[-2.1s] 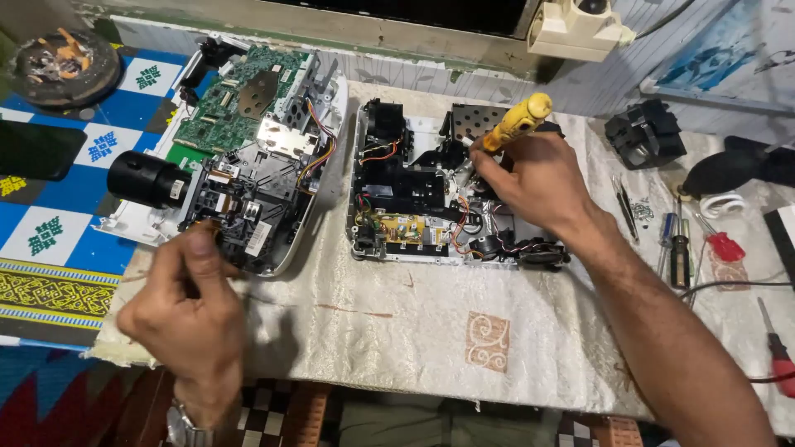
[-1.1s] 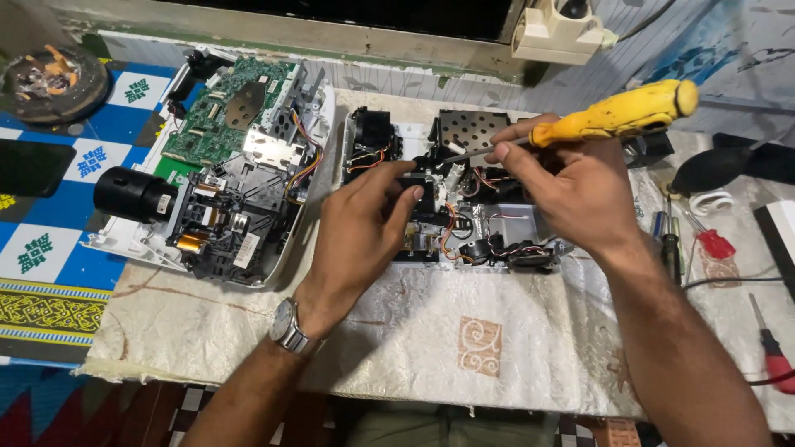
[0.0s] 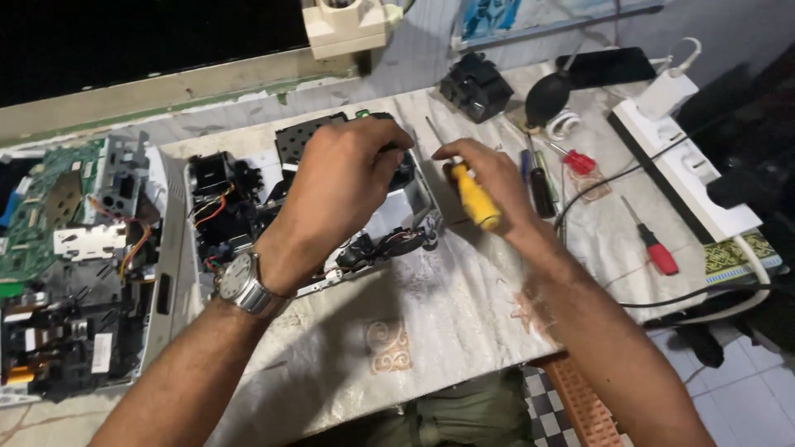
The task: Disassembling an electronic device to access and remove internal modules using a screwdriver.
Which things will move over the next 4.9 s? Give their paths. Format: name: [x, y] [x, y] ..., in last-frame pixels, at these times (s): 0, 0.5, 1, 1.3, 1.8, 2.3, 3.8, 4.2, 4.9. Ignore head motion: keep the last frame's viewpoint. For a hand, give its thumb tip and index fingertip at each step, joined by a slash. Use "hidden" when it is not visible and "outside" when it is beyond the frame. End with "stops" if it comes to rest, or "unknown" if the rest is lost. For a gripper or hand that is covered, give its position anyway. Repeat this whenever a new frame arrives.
long yellow-handled screwdriver: [470, 190] [441, 229] [432, 233] [446, 225] [449, 237] [449, 237] [505, 191] [488, 195] [518, 189]
left hand: [392, 151]/[409, 144] [483, 157]/[493, 151] [487, 159]/[501, 155] [328, 159]/[358, 150] [209, 225]/[219, 198] [216, 228]/[233, 201] [166, 238]/[173, 217] [131, 237]/[141, 216] [147, 231]/[161, 216]
right hand: [448, 167]/[433, 154] [453, 198]/[450, 193] [444, 209]/[445, 205] [453, 203]/[433, 183] [424, 182]/[422, 172] [451, 175]/[451, 166] [496, 159]/[494, 147] [463, 164]/[467, 154] [481, 172]/[487, 157]

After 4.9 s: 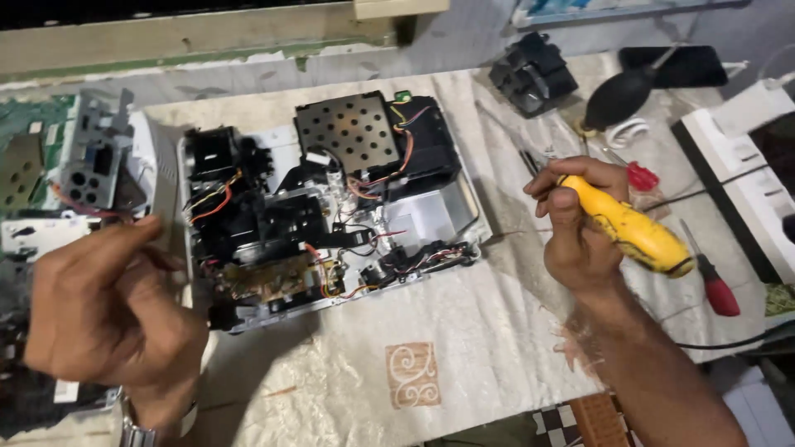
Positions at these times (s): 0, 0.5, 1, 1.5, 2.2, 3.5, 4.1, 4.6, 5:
long yellow-handled screwdriver: [606, 217] [685, 196] [630, 195] [625, 197] [558, 196] [510, 193] [511, 169] [467, 193] [478, 180]
left hand: [127, 241]/[147, 219] [141, 254]/[168, 226] [145, 250]/[173, 231] [152, 252]/[175, 231] [171, 242]/[191, 221] [563, 200]/[585, 144] [540, 191]/[588, 88] [554, 215]/[529, 129] [552, 240]/[584, 115]
right hand: [568, 193]/[568, 171] [646, 205]/[602, 200] [584, 206]/[556, 207] [578, 207]/[549, 207] [514, 233]/[498, 204] [502, 240]/[498, 234] [491, 231]/[488, 218] [483, 243]/[485, 231] [513, 244]/[471, 215]

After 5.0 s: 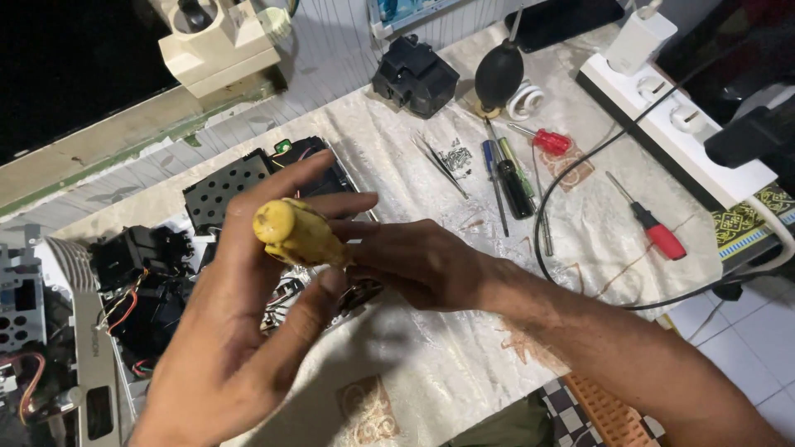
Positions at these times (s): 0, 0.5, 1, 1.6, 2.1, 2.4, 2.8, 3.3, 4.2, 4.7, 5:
long yellow-handled screwdriver: [302, 235] [307, 215] [345, 224] [382, 175] [480, 92] [588, 47] [636, 29] [502, 103] [399, 252] [389, 267] [376, 256]
left hand: [338, 292]/[323, 170] [367, 267]/[318, 214] [371, 276]/[348, 222] [369, 267]/[345, 217] [376, 253]/[377, 242] [385, 239]/[363, 249] [458, 153]/[461, 152] [305, 292]/[308, 272] [228, 333]/[216, 319] [230, 345]/[223, 327] [234, 388]/[206, 339]
right hand: [375, 276]/[338, 256] [365, 274]/[376, 274] [373, 273]/[367, 260] [395, 253]/[377, 233] [401, 200]/[394, 174] [481, 120]/[484, 94] [546, 81]/[548, 55] [440, 182]/[428, 155] [347, 307]/[340, 299] [338, 318]/[330, 309] [333, 317]/[329, 311]

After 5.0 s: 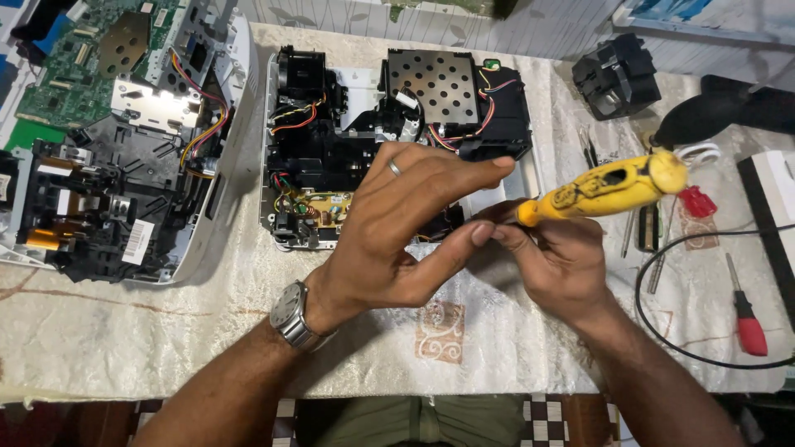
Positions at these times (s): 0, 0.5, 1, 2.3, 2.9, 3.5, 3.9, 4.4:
long yellow-handled screwdriver: [584, 196] [582, 185] [572, 188] [548, 149] [741, 107] outside outside [609, 142]
left hand: [486, 226]/[502, 168] [601, 216]/[635, 152] [659, 249]/[596, 130] [465, 196]/[465, 105] [492, 245]/[508, 208] [597, 187]/[599, 192] [645, 157]/[660, 157] [538, 211]/[544, 202]
right hand: [496, 229]/[490, 224] [519, 246]/[521, 259] [530, 244]/[520, 246] [490, 223]/[479, 192] [587, 186]/[589, 151] outside outside [588, 201]/[598, 192]

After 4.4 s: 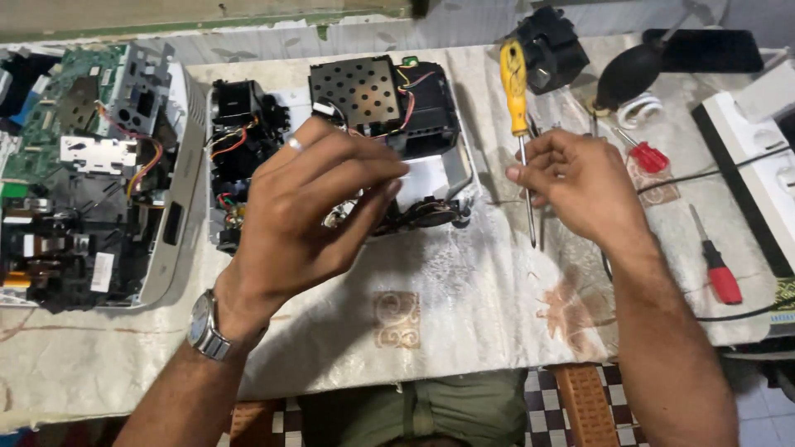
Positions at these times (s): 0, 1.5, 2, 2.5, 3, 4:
long yellow-handled screwdriver: [517, 112] [456, 125] stops
black plastic module with red and white wires: [422, 215] [407, 211] [403, 211] [400, 203] [404, 203] [414, 219]
left hand: [402, 183]/[406, 174] [375, 223]/[369, 205] [374, 225]/[366, 212] [366, 213]/[365, 190] [374, 217]/[372, 186] [373, 240]/[388, 200]
right hand: [513, 172]/[525, 162] [426, 221]/[422, 194] [420, 219]/[419, 196] [429, 210]/[426, 186] [435, 215]/[431, 188] [452, 257]/[440, 203]

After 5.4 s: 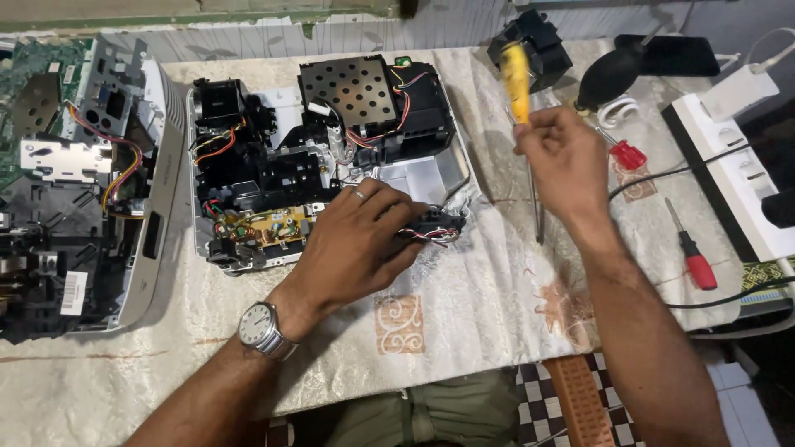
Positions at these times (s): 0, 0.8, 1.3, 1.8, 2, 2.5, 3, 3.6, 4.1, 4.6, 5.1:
long yellow-handled screwdriver: [519, 106] [497, 137] [507, 146] stops
stubby translucent red screwdriver: [625, 154] [625, 154] [634, 142] [644, 131] [666, 105] [505, 209] [485, 212] [473, 223] [465, 220] [469, 211] [457, 212]
right hand: [521, 133]/[528, 126] [482, 160]/[504, 139] [623, 133]/[633, 123] [634, 134]/[643, 137] [648, 111]/[661, 95] [495, 206]/[495, 196] [472, 207]/[479, 203] [469, 224]/[458, 212] [469, 233]/[456, 209] [451, 222]/[462, 200] [446, 228]/[468, 206]

